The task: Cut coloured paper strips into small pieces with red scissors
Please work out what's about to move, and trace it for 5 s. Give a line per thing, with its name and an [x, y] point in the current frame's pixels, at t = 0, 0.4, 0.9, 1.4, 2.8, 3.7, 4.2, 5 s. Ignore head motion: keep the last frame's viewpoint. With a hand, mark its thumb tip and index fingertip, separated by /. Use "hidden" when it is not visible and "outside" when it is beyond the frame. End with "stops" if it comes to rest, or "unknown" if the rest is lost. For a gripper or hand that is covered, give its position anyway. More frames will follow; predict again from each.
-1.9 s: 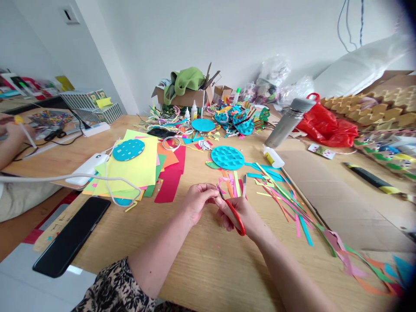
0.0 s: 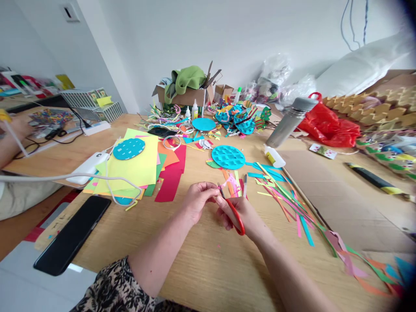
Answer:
left hand: [220, 192]/[218, 190] [221, 192]/[218, 191] [220, 190]/[217, 190] [215, 188]/[214, 189] [205, 187]/[210, 184] [215, 184]/[213, 185] [216, 184]/[211, 183] [220, 189]/[216, 189]
right hand: [213, 201]/[219, 217] [213, 201]/[219, 217] [213, 202]/[219, 218] [214, 200]/[221, 217] [220, 199]/[224, 208] [215, 199]/[217, 218] [210, 203]/[218, 223] [212, 199]/[219, 220]

